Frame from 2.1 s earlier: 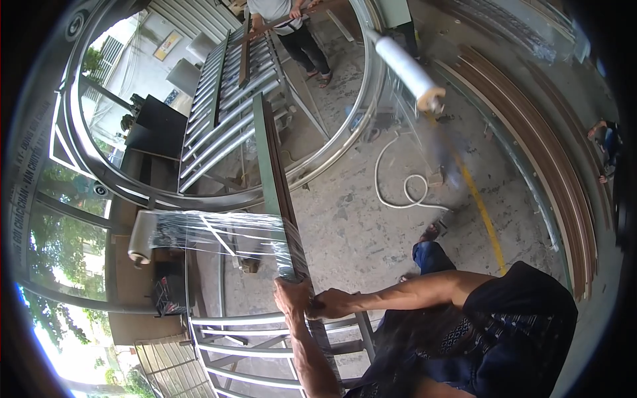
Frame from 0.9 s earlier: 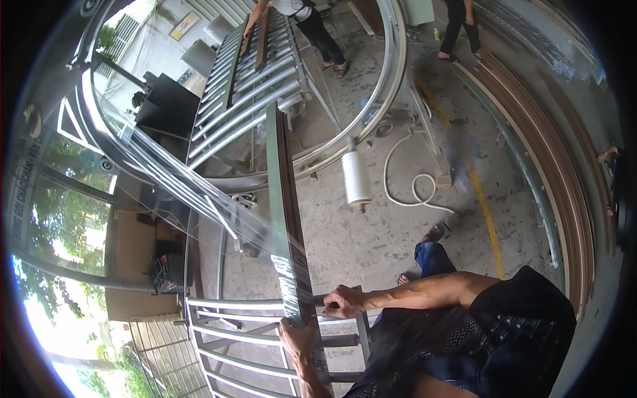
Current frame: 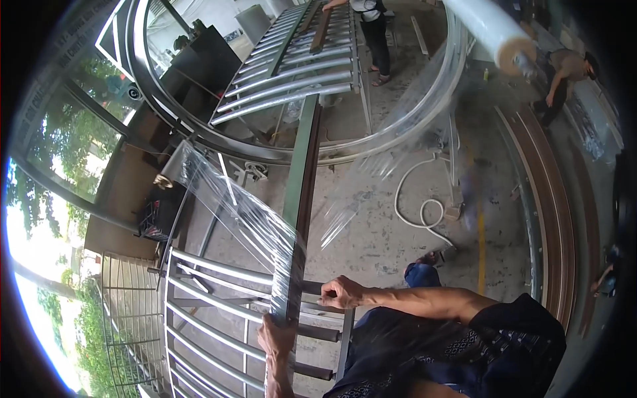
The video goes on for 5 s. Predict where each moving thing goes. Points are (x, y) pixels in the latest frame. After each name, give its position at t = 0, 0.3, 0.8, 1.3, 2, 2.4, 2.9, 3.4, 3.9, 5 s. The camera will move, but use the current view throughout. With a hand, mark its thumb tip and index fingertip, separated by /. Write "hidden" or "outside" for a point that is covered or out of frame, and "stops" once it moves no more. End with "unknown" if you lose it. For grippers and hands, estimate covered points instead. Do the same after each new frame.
bundle of long green and brown boards: (291, 254) (292, 251) (291, 247) (290, 248) (292, 234) (292, 237) (277, 258) (276, 260) (279, 257) (278, 254)
left hand: (293, 321)/(274, 319) (294, 321)/(274, 319) (292, 321)/(272, 317) (282, 293)/(256, 281) (295, 274)/(274, 271) (298, 284)/(275, 280) (282, 316)/(261, 313) (282, 319)/(260, 314) (283, 316)/(263, 311) (288, 268)/(266, 264)
right hand: (320, 304)/(328, 301) (315, 305)/(321, 300) (298, 303)/(301, 292) (283, 295)/(300, 291) (313, 318)/(319, 314) (317, 317)/(323, 313) (323, 314)/(331, 310) (323, 314)/(330, 310) (324, 313)/(330, 310) (320, 316)/(328, 311)

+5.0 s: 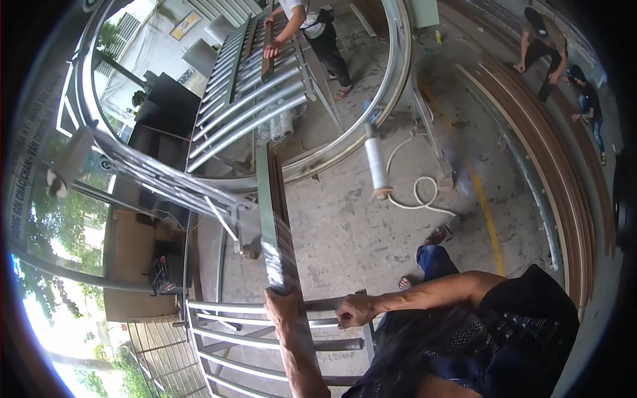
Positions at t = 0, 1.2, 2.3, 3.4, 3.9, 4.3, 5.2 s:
bundle of long green and brown boards: (284, 281) (294, 291) (292, 280) (298, 301) stops
left hand: (297, 292)/(276, 293) (311, 320)/(288, 319) (303, 276)/(278, 275) (313, 319)/(291, 321) (313, 320)/(289, 320) (314, 319)/(289, 320) (316, 311)/(294, 319)
right hand: (341, 328)/(348, 321) (340, 321)/(346, 316) (296, 311)/(315, 311) (334, 332)/(338, 326) (335, 331)/(337, 325) (335, 331)/(338, 325) (299, 309)/(327, 311)

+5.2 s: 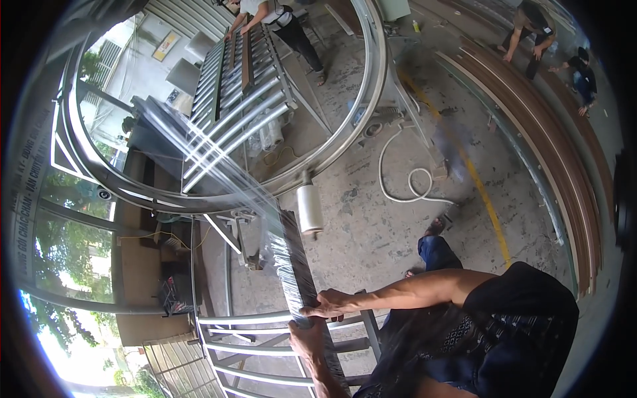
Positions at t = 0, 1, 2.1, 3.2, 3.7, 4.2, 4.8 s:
bundle of long green and brown boards: (304, 306) (304, 297) (308, 323) (312, 317) (298, 309) (298, 307) (293, 261)
left hand: (320, 314)/(300, 324) (306, 281)/(286, 281) (323, 326)/(300, 325) (323, 318)/(302, 320) (318, 313)/(292, 310) (322, 307)/(292, 307) (293, 248)/(274, 241)
right hand: (303, 314)/(331, 313) (301, 315)/(324, 314) (327, 355)/(329, 342) (355, 322)/(364, 324) (419, 263)/(422, 269) (442, 232)/(442, 238) (394, 15)/(397, 19)

